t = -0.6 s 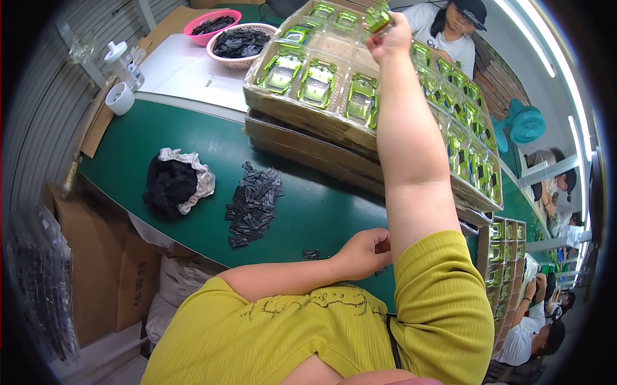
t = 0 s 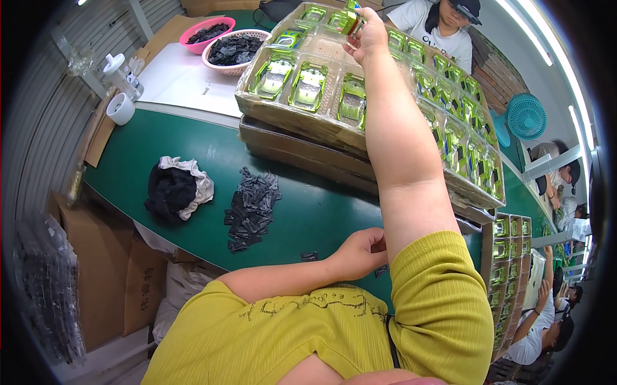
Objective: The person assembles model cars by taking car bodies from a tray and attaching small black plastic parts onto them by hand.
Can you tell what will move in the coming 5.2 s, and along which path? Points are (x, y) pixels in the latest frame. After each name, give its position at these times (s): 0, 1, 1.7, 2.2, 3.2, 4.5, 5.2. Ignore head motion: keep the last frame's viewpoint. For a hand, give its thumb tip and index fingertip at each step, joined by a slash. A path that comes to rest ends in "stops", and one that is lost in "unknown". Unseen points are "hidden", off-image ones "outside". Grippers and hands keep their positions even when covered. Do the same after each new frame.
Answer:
green model car body: (352, 20) (402, 35) (369, 15) (388, 185) (352, 285) (361, 286) (357, 283)
small black plastic part: hidden hidden hidden hidden (381, 266) (380, 274) (370, 273)
left hand: (398, 252)/(396, 245) (399, 252)/(396, 246) (395, 252)/(397, 246) (376, 241)/(387, 196) (340, 300)/(345, 273) (352, 278)/(360, 268) (352, 272)/(354, 264)
right hand: (358, 9)/(350, 18) (414, 31)/(401, 28) (378, 9)/(370, 9) (399, 209)/(397, 171) (379, 271)/(383, 259) (379, 283)/(380, 275) (375, 278)/(375, 276)

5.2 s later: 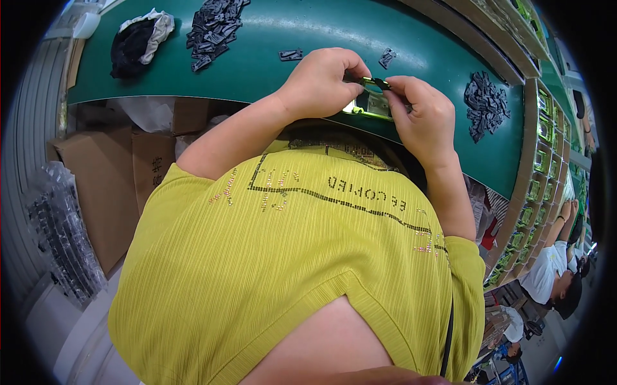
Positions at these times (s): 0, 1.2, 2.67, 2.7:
green model car body: (366, 100) (365, 98) (389, 102) (389, 101)
left hand: (358, 87)/(361, 78) (358, 87)/(361, 77) (370, 117)/(376, 75) (368, 120)/(376, 76)
right hand: (390, 92)/(390, 88) (388, 90)/(386, 85) (382, 69)/(381, 64) (374, 60)/(372, 56)

